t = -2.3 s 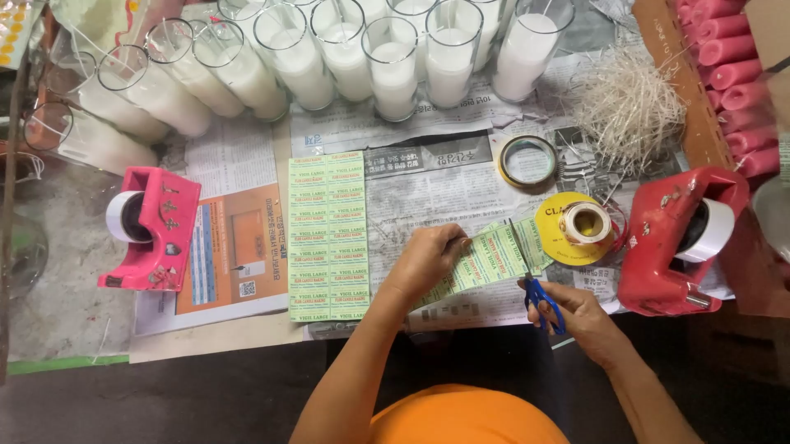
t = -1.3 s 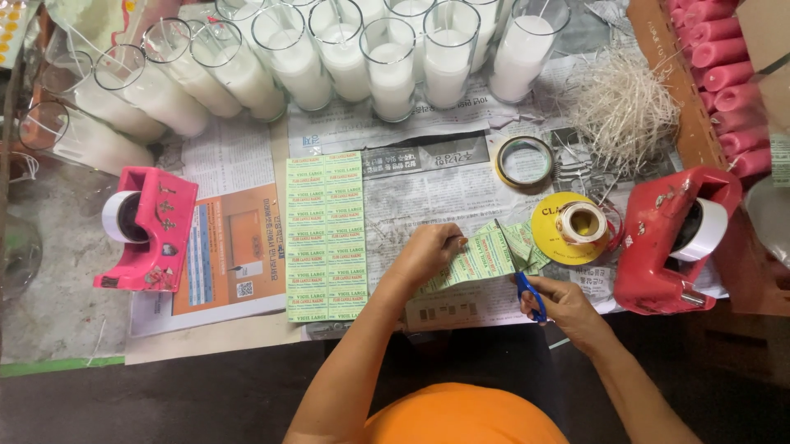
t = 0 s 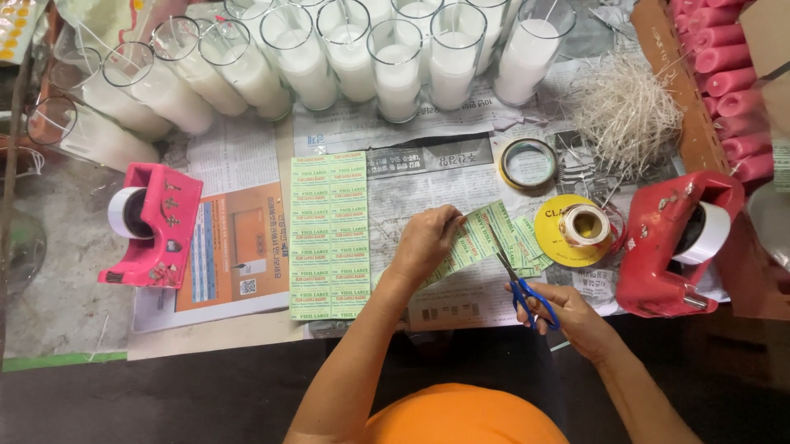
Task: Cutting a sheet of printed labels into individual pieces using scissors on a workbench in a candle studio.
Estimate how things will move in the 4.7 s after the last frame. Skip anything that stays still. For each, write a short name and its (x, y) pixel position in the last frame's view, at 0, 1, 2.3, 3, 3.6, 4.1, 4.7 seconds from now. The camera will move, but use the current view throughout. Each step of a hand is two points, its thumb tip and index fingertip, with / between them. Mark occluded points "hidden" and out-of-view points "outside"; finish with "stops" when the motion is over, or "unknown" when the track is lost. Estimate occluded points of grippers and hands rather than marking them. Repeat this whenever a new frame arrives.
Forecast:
narrow green label strip: (464, 244) (473, 253) (472, 268) (454, 264) (464, 248) (462, 250) (464, 255)
left hand: (461, 220)/(460, 221) (470, 228)/(472, 232) (483, 243)/(485, 246) (439, 247)/(437, 246) (450, 229)/(448, 231) (451, 230)/(450, 231) (458, 237)/(456, 237)
right hand: (530, 298)/(512, 286) (529, 298)/(514, 281) (527, 293)/(514, 275) (520, 283)/(514, 273) (532, 304)/(510, 289) stops

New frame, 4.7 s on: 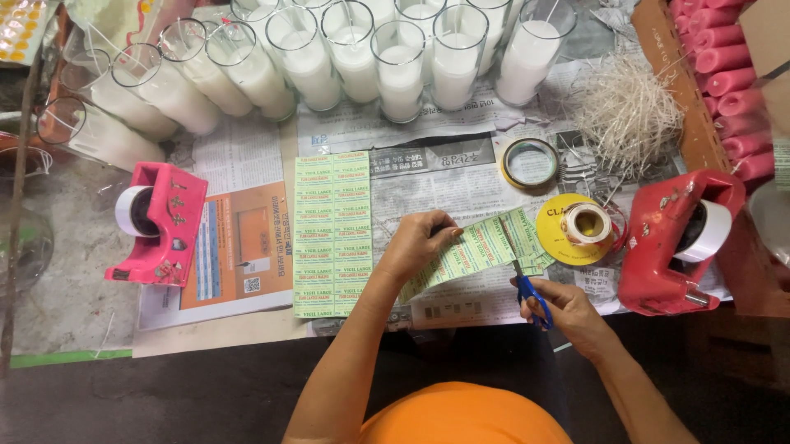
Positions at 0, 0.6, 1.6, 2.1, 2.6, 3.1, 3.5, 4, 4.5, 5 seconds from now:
narrow green label strip: (467, 253) (464, 263) (467, 264) (456, 251) (446, 222) (467, 232) (466, 232) (468, 232) (471, 240) (476, 247)
left hand: (460, 234)/(459, 234) (465, 241)/(466, 242) (466, 251)/(458, 248) (432, 250)/(424, 241) (407, 227)/(404, 225) (428, 234)/(422, 228) (430, 235)/(422, 229) (432, 235)/(424, 230) (437, 242)/(429, 237) (440, 246)/(433, 241)
right hand: (529, 299)/(518, 283) (529, 296)/(517, 278) (528, 289)/(520, 281) (522, 279)/(517, 271) (532, 300)/(512, 287) (532, 290)/(518, 277) (533, 289)/(517, 277) (529, 292)/(517, 277) (529, 288)/(519, 272) (528, 286)/(518, 271)

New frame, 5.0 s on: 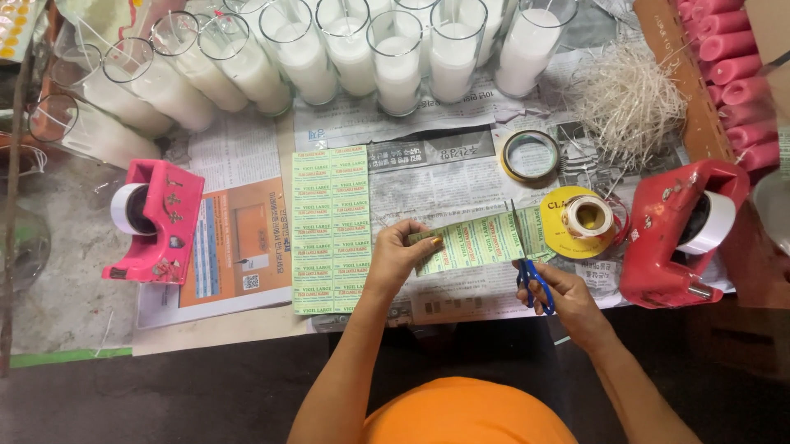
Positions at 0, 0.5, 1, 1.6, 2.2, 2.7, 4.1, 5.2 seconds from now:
blue-handled scissors: (526, 261) (525, 263) (522, 268) (510, 266) (513, 266) (515, 264) (505, 284) (502, 270)
narrow green label strip: (476, 242) (470, 248) (444, 218) (463, 222) (471, 230) (468, 242) (439, 209) (462, 224)
left hand: (440, 241)/(433, 236) (446, 247)/(437, 240) (426, 222)/(417, 218) (442, 223)/(435, 218) (450, 231)/(441, 227) (456, 238)/(448, 233) (431, 209)/(423, 209) (457, 221)/(448, 219)
right hand: (530, 280)/(520, 265) (528, 280)/(518, 268) (534, 281)/(518, 278) (518, 283)/(505, 278) (519, 285)/(507, 269) (519, 285)/(510, 269) (517, 302)/(501, 292) (511, 288)/(498, 278)

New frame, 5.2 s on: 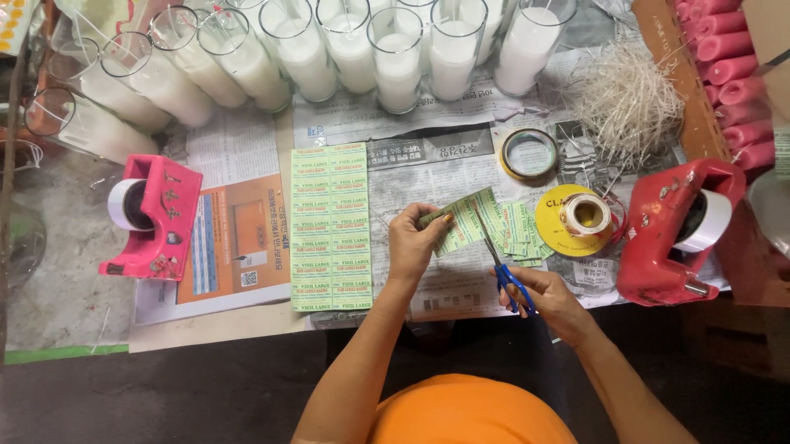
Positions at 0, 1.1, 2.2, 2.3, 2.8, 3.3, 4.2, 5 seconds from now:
blue-handled scissors: (500, 268) (503, 266) (513, 263) (516, 262) (517, 276) (501, 272) (506, 266) (521, 262)
narrow green label strip: (460, 221) (471, 232) (481, 247) (484, 245) (462, 213) (475, 219) (485, 228) (499, 241)
left hand: (456, 218)/(447, 216) (465, 226)/(455, 224) (476, 235)/(469, 234) (472, 241)/(464, 249) (452, 222)/(449, 228) (465, 225)/(462, 234) (479, 232)/(477, 242) (498, 247)/(492, 252)
right hand: (509, 285)/(496, 276) (509, 285)/(497, 270) (517, 280)/(507, 266) (519, 276)/(510, 264) (524, 290)/(510, 283) (508, 289)/(496, 274) (509, 285)/(500, 269) (522, 277)/(515, 267)

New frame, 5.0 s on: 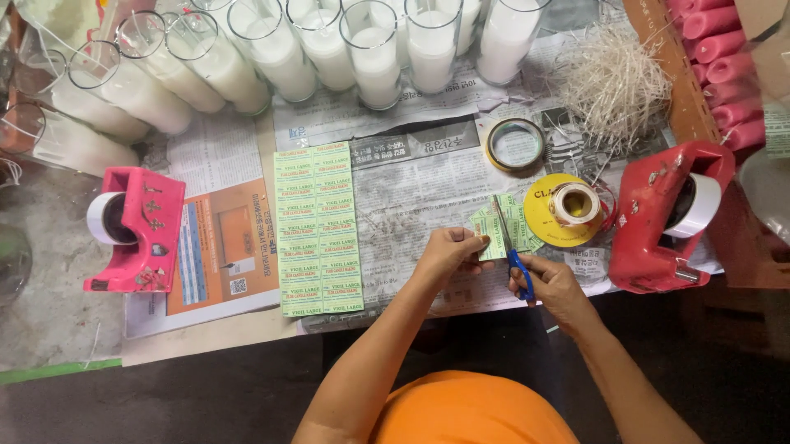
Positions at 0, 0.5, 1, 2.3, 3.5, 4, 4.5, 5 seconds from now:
blue-handled scissors: (512, 255) (539, 254) (426, 294) (471, 295) (470, 290) (468, 285) (468, 276) (465, 276)
two-column green label sheet: (317, 229) (317, 229) (322, 230) (392, 161) (405, 170) (412, 176) (418, 181) (418, 188)
left hand: (488, 242)/(482, 247) (470, 222)/(450, 208) (307, 254)/(247, 233) (381, 207)/(379, 189) (392, 214)/(390, 197) (398, 219)/(396, 202) (402, 222)/(402, 207) (402, 224)/(404, 214)
right hand: (514, 271)/(507, 260) (542, 267)/(531, 257) (435, 310)/(423, 301) (480, 315)/(464, 296) (480, 311)/(466, 294) (477, 302)/(462, 288) (471, 298)/(468, 307) (462, 297)/(469, 308)

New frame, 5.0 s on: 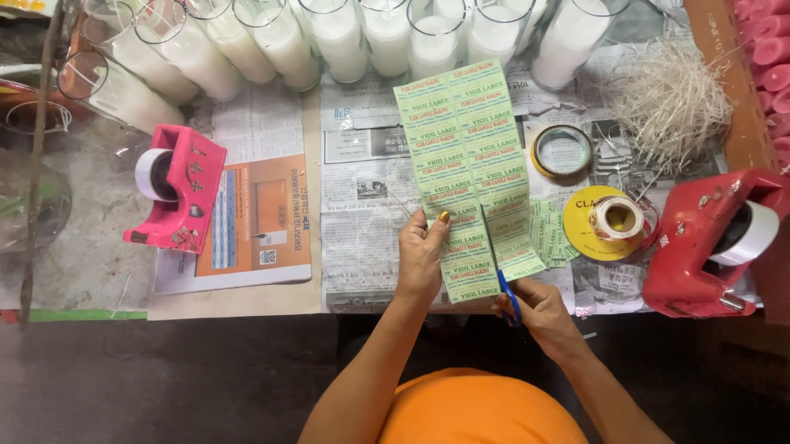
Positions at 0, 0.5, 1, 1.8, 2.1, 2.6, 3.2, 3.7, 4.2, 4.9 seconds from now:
blue-handled scissors: (500, 274) (493, 291) (496, 298) (488, 293) (487, 287) (483, 282) (483, 279) (482, 270) (483, 262) (486, 259)
two-column green label sheet: (468, 179) (453, 213) (468, 227) (461, 229) (459, 227) (459, 224) (461, 228) (463, 231) (464, 236) (468, 236)
left hand: (445, 214)/(447, 204) (426, 191)/(425, 185) (438, 222)/(438, 224) (431, 227)/(427, 227) (428, 228)/(423, 224) (434, 236)/(432, 233) (438, 242)/(432, 238) (438, 247)/(433, 243) (443, 247)/(438, 241) (450, 253)/(447, 245)
right hand: (494, 294)/(500, 306) (500, 311)/(495, 315) (509, 302)/(495, 306) (496, 305)/(480, 306) (494, 301)/(476, 294) (489, 295)/(474, 290) (489, 293)/(474, 289) (487, 285)/(477, 278) (486, 274)/(476, 272) (486, 274)/(480, 273)

